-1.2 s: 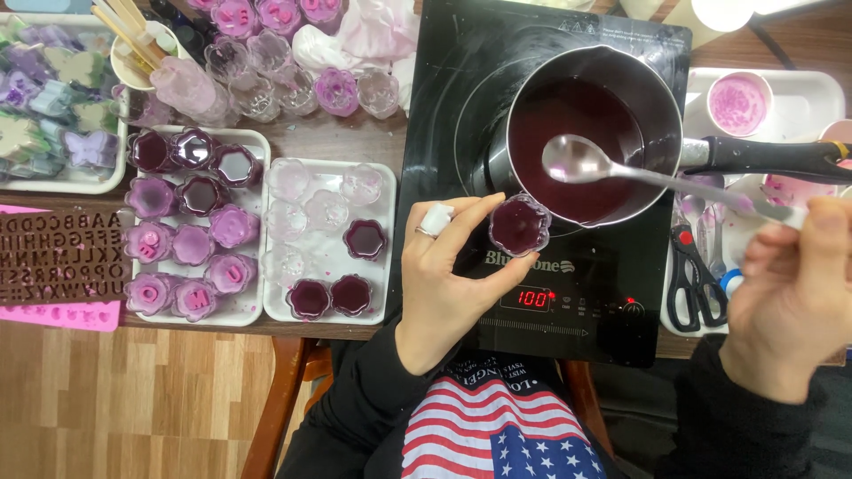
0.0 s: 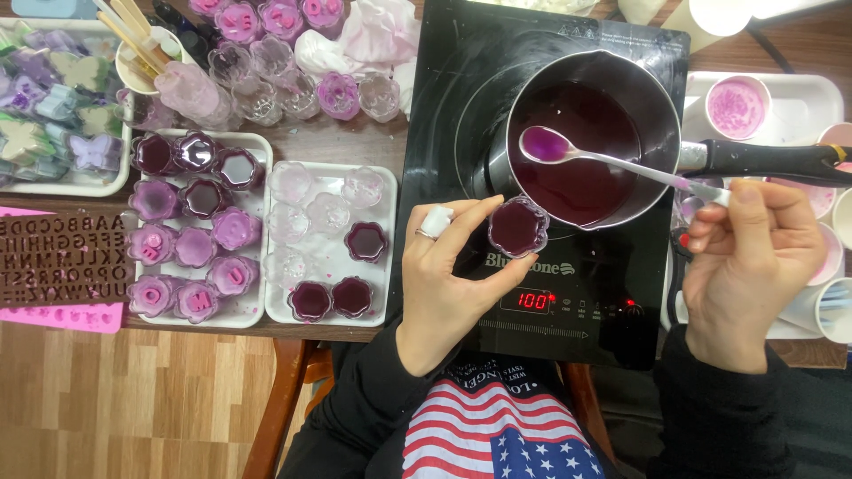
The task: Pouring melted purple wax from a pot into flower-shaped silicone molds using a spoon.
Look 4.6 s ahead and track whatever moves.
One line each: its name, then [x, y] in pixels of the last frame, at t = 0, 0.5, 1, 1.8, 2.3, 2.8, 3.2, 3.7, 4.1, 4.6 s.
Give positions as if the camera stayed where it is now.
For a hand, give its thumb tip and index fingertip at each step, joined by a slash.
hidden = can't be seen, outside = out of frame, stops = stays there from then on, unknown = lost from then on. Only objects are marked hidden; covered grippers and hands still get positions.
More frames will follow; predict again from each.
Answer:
long metal spoon: [628, 166] [640, 217] [632, 258] [636, 175] [606, 181] [623, 173] [642, 205] [626, 251] [640, 260] [624, 174]
right hand: [743, 189]/[738, 206] [782, 230]/[773, 244] [776, 286]/[772, 285] [742, 204]/[740, 210] [703, 196]/[697, 209] [745, 200]/[735, 215] [777, 230]/[772, 246] [765, 276]/[760, 279] [791, 316]/[787, 299] [746, 191]/[735, 207]

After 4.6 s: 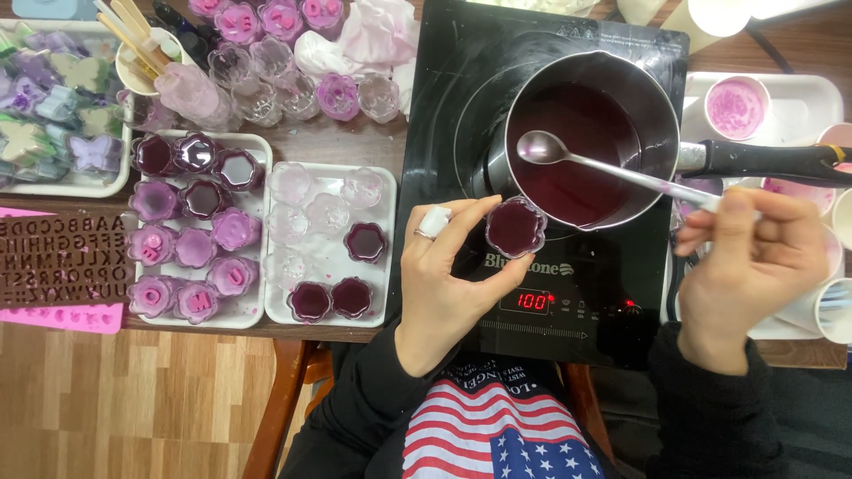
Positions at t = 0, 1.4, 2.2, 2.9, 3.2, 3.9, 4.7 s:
long metal spoon: [623, 173] [649, 191] [644, 267] [638, 168] [608, 178] [628, 161] [646, 214]
right hand: [745, 190]/[735, 206] [784, 219]/[779, 227] [793, 322]/[788, 308] [777, 190]/[763, 200] [698, 175]/[700, 186] [740, 175]/[736, 186] [802, 229]/[786, 244]

